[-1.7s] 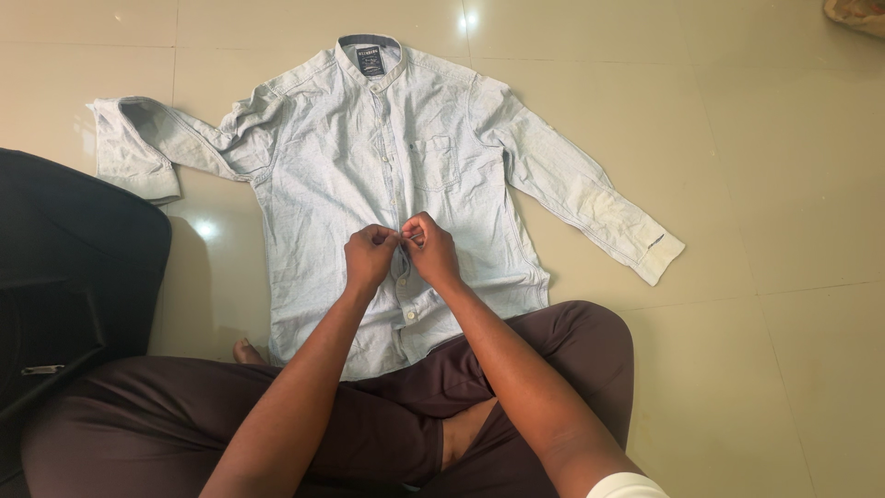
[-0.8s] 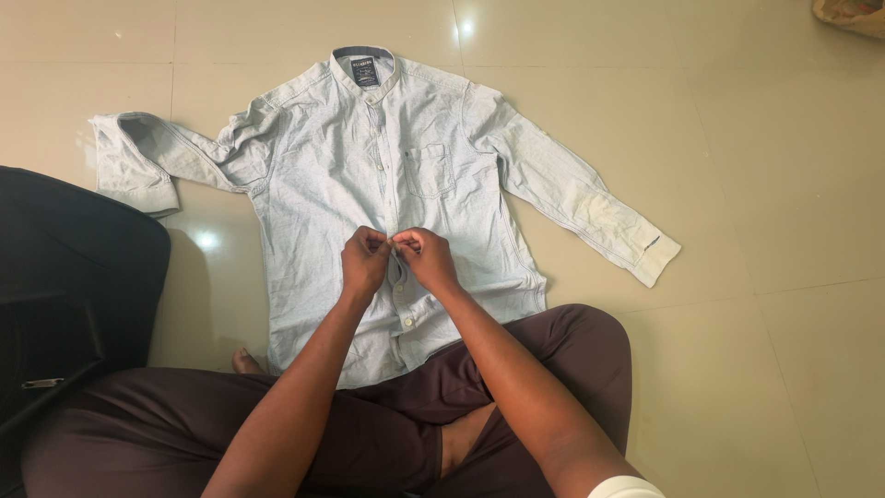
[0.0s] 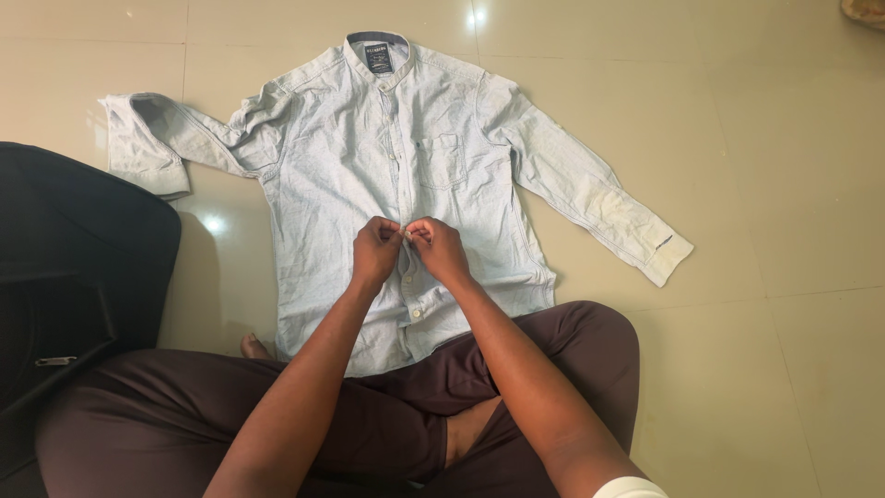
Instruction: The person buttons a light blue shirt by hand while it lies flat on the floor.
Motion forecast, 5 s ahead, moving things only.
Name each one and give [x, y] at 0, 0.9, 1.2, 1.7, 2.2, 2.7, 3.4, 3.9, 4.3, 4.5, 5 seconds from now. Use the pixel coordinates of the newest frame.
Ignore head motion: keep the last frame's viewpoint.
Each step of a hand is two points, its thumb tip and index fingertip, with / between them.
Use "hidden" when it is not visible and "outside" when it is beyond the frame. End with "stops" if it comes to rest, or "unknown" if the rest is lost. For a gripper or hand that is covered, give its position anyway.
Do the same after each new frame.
light blue button-up shirt: [401, 205] [404, 232] [407, 237] [406, 226] [405, 226] [404, 231] [403, 237] [395, 229] stops
left hand: [401, 231]/[397, 229] [415, 297]/[356, 240] [418, 276]/[370, 225] [402, 234]/[382, 217] [409, 171]/[402, 154] [388, 176]/[385, 156] [392, 260]/[371, 220] [386, 239]/[384, 230] [385, 250]/[389, 240] [388, 246]/[389, 234] [376, 240]/[367, 220]
right hand: [409, 235]/[409, 230] [445, 287]/[480, 229] [436, 246]/[461, 207] [422, 238]/[438, 236] [403, 271]/[423, 250] [416, 240]/[431, 244] [422, 240]/[436, 216] [407, 235]/[419, 201] [396, 266]/[406, 239] [390, 267]/[407, 241] [428, 227]/[433, 202]

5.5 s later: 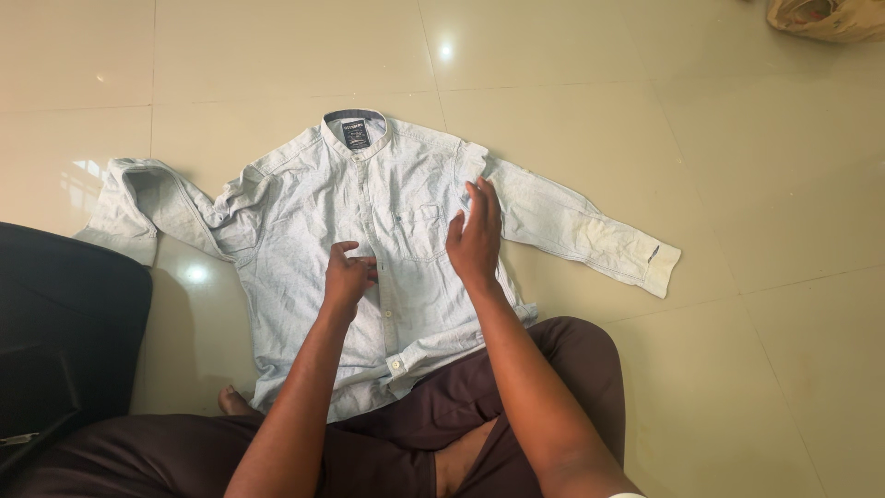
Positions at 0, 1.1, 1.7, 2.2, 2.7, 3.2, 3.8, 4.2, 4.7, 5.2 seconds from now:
left hand: [362, 264]/[354, 246] [372, 276]/[380, 272] [374, 271]/[380, 269] [378, 275]/[378, 270] [374, 272]/[371, 270] [376, 270]/[375, 266] stops
right hand: [459, 215]/[465, 188] [494, 204]/[489, 189] [378, 291]/[386, 263] [386, 277]/[391, 258] [393, 269]/[397, 256] [395, 272]/[388, 264] [385, 266]/[386, 262] [386, 266]/[385, 262] [389, 271]/[383, 262] [388, 271]/[390, 256]

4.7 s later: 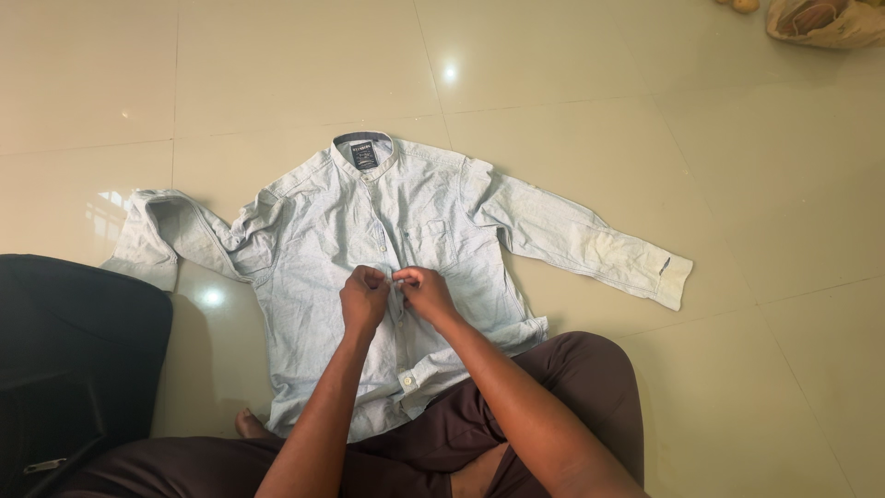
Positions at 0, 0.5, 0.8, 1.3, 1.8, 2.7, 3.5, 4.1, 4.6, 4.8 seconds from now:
right hand: [400, 287]/[394, 278] [399, 287]/[401, 272] [397, 293]/[398, 273] [402, 282]/[404, 262] [399, 283]/[403, 267] stops

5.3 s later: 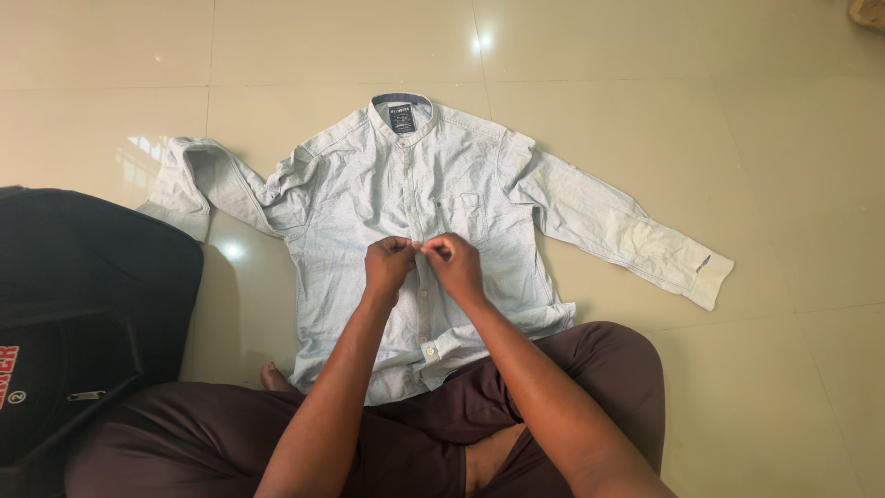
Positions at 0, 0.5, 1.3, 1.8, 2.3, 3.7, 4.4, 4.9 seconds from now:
light blue button-up shirt: [416, 246] [413, 245] [414, 245] [415, 244] [417, 244] [417, 240] [416, 267] [413, 265]
left hand: [417, 242]/[415, 244] [411, 240]/[413, 242] [411, 244]/[407, 241] [411, 245]/[407, 242] [414, 247]/[410, 243] [416, 249]/[402, 238] [427, 303]/[368, 247] [424, 300]/[370, 243]
right hand: [425, 250]/[426, 246] [478, 209]/[486, 185] [421, 252]/[421, 248] [420, 252]/[420, 247] [421, 251]/[423, 246] [437, 258]/[463, 216] [473, 269]/[498, 234] [453, 260]/[476, 219]

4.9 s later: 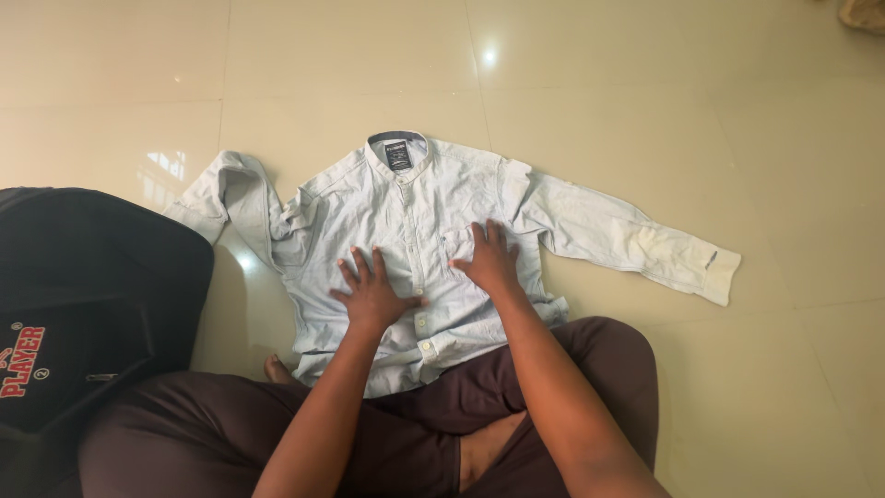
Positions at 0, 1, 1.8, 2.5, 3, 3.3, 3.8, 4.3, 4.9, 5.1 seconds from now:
left hand: [424, 301]/[372, 247] [413, 258]/[413, 255] [414, 252]/[410, 250] [413, 253]/[408, 253] [413, 249]/[410, 245] [413, 253]/[410, 247] [414, 252]/[413, 247] [414, 252]/[412, 249] [412, 249]/[413, 246] [418, 244]/[412, 247]
right hand: [452, 264]/[475, 224] [428, 254]/[433, 242] [423, 252]/[421, 250] [419, 255]/[419, 252] [423, 252]/[423, 242] stops

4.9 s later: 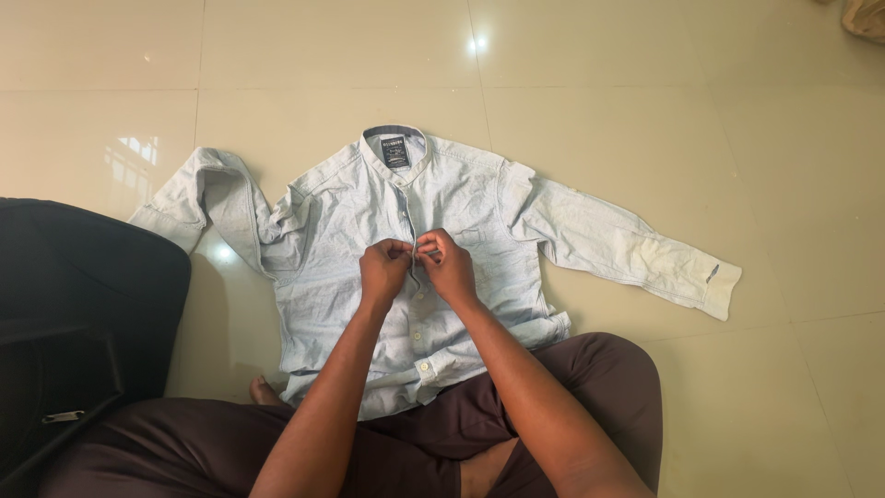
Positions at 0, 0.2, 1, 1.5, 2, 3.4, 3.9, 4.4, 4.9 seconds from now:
light blue button-up shirt: [413, 278] [412, 277] [412, 275] [414, 274] [414, 275] [412, 278] [412, 296] [415, 311] [412, 306]
left hand: [407, 251]/[408, 248] [414, 246]/[408, 249] [407, 246]/[401, 240] [411, 245]/[408, 245] [410, 245]/[406, 244] [409, 256]/[370, 225] [408, 279]/[370, 245] [401, 253]/[400, 248] [402, 260]/[402, 254]
right hand: [418, 253]/[421, 240] [418, 252]/[423, 240] [414, 253]/[414, 243] [419, 251]/[420, 245] [418, 250]/[418, 244] [423, 273]/[455, 218] [436, 277]/[456, 241] [407, 276]/[415, 255] [427, 262]/[420, 243]

